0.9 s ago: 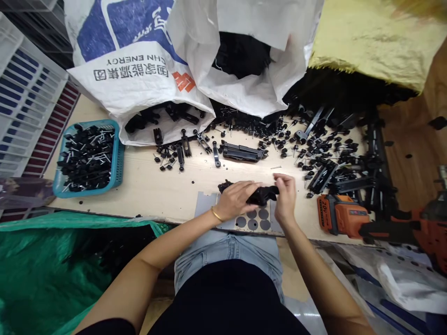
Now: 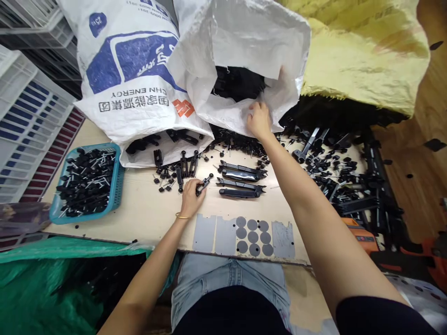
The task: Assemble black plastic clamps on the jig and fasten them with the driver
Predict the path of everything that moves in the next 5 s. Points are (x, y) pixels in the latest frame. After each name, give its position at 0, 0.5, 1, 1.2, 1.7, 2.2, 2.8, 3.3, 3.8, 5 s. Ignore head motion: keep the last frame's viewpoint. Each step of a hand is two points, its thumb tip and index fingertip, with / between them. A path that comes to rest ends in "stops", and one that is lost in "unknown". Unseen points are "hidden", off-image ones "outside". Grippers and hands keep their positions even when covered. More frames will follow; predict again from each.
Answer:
short black ball-end link: (204, 184) (205, 179) (193, 199) (200, 225) (231, 218) (220, 217) (235, 218) stops
black plastic channel body: hidden hidden (249, 221) (253, 226) (253, 231) (247, 219) (246, 221) stops
left hand: (204, 186)/(203, 182) (205, 184)/(205, 177) (196, 201)/(190, 193) (204, 225)/(201, 213) (233, 218)/(232, 212) (223, 215)/(224, 206) (238, 218)/(237, 212) (236, 219)/(235, 214) (238, 218)/(237, 213) (238, 216)/(238, 215)

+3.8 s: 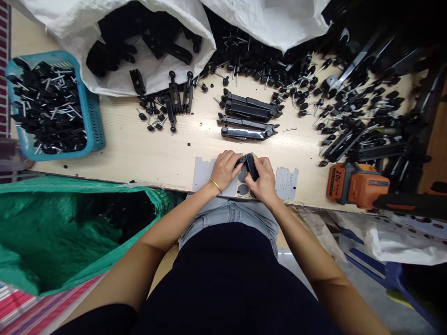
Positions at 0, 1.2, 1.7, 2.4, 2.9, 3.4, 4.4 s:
short black ball-end link: (240, 162) (242, 163) (242, 163) (250, 183) (256, 201) (255, 209) (224, 179)
black plastic channel body: (251, 167) (249, 167) (251, 169) (263, 179) (252, 168) (251, 173) (243, 163)
long black forked arm: hidden hidden hidden (372, 50) (300, 139) (294, 146) (276, 168)
left hand: (244, 163)/(243, 159) (245, 160)/(244, 160) (244, 162)/(247, 157) (252, 173)/(256, 171) (253, 172)/(253, 172) (251, 181)/(251, 176) (236, 166)/(240, 160)
right hand: (248, 174)/(247, 151) (248, 174)/(248, 150) (247, 177)/(246, 153) (346, 73)/(361, 69) (289, 132)/(273, 145) (282, 146)/(276, 164) (273, 172)/(272, 182)

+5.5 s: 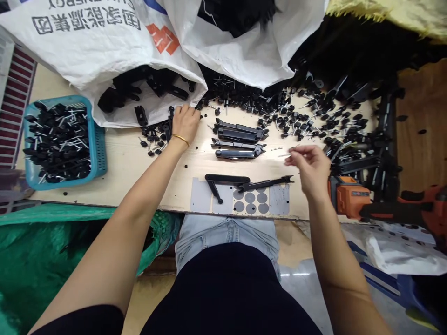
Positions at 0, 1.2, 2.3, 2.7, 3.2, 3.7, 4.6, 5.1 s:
short black ball-end link: (215, 191) (214, 189) (217, 196) (229, 216) (258, 224) (246, 234) hidden hidden
black plastic channel body: (228, 179) (229, 178) (228, 179) (235, 188) (247, 194) (240, 205) (234, 184) (230, 244)
long black forked arm: (265, 183) (269, 185) (270, 180) (272, 168) (288, 156) (277, 163) (266, 161) (250, 237)
left hand: (199, 118)/(201, 119) (205, 176)/(208, 174) (216, 187)/(211, 179) (242, 203)/(231, 203) (253, 206)/(248, 196) (239, 185)/(250, 205) (238, 192)/(239, 160) (234, 272)/(241, 220)
right hand: (289, 152)/(292, 149) (248, 192)/(246, 177) (251, 186)/(244, 174) (271, 186)/(276, 164) (279, 158)/(265, 177) (257, 173)/(247, 184) (268, 170)/(279, 159) (242, 270)/(257, 261)

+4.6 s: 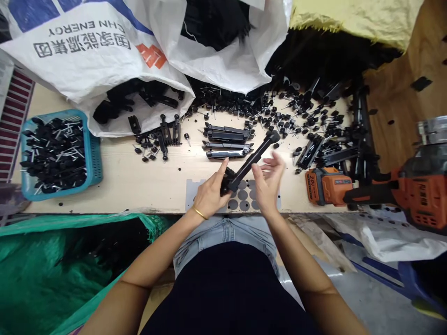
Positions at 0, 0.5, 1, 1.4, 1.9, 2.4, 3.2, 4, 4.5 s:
black folding clamp assembly: (227, 151) (227, 151) (227, 151) (225, 146) (224, 134) (230, 132) stops
black plastic channel body: (227, 182) (224, 235) (242, 205) (229, 163) (235, 149) stops
long black forked arm: (254, 158) (239, 226) (260, 198) (251, 176) (244, 158) (238, 144) stops
short black ball-end link: (177, 129) (177, 129) (177, 129) (177, 129) (177, 129) (183, 127) (192, 126) (176, 151) (222, 179)
black plastic channel body: hidden hidden hidden hidden hidden hidden hidden (289, 151) (272, 179)
left hand: (230, 189)/(228, 158) (222, 253)/(229, 209) (246, 212)/(248, 184) (244, 172)/(250, 148) (250, 156)/(250, 131) (185, 137)/(180, 126) (186, 137)/(188, 128) (187, 154)/(182, 145) (228, 183)/(226, 177)
right hand: (254, 164)/(265, 154) (231, 254)/(248, 248) (251, 179)/(243, 174) (239, 130)/(231, 126) (239, 113)/(232, 110) (239, 62)/(237, 54) (231, 24)/(239, 26) (295, 162)/(299, 157) (279, 193)/(277, 185)

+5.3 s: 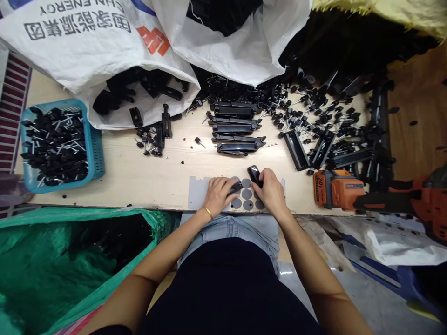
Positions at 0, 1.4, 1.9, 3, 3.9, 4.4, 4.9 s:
short black ball-end link: (235, 187) (243, 179) (245, 179) (246, 179) (237, 195) (232, 205) (238, 214)
black plastic channel body: (255, 176) (252, 183) (253, 183) (253, 185) (250, 198) (236, 176) (239, 181)
long black forked arm: hidden hidden hidden hidden (358, 77) (283, 176) (279, 168)
left hand: (238, 190)/(236, 179) (244, 181)/(244, 173) (246, 176)/(246, 170) (247, 180)/(252, 171) (239, 191)/(246, 185) (231, 184)/(234, 174) (240, 192)/(241, 184)
right hand: (253, 183)/(258, 176) (250, 190)/(247, 174) (251, 190)/(248, 174) (252, 192)/(249, 172) (363, 95)/(355, 89) (302, 139)/(300, 156) (269, 175)/(270, 179)

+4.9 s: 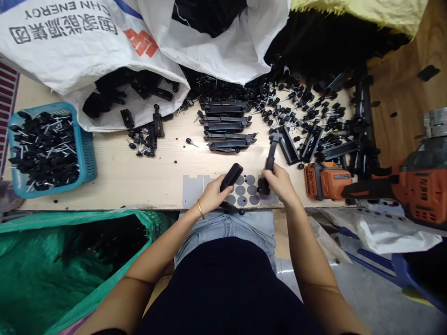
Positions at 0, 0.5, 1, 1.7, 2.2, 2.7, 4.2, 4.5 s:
short black ball-end link: (230, 207) (242, 223) (243, 235) (215, 206) (204, 189) (204, 189) (203, 189) (204, 185)
black plastic channel body: (231, 177) (235, 190) (239, 200) (232, 184) (225, 177) stops
long black forked arm: (270, 163) (268, 159) (263, 171) (265, 179) (258, 181) (258, 181) (263, 179) (266, 180)
left hand: (232, 187)/(233, 179) (239, 198)/(238, 189) (236, 208)/(238, 193) (226, 189)/(233, 181) (218, 169)/(222, 163) (187, 152)/(191, 148) (202, 181)/(201, 163) (211, 192)/(196, 169)
right hand: (260, 169)/(261, 173) (257, 160)/(255, 172) (256, 166)/(251, 181) (254, 175)/(249, 186) (272, 114)/(270, 118) (275, 125)/(268, 125) (238, 176)/(235, 177) (251, 181)/(243, 176)

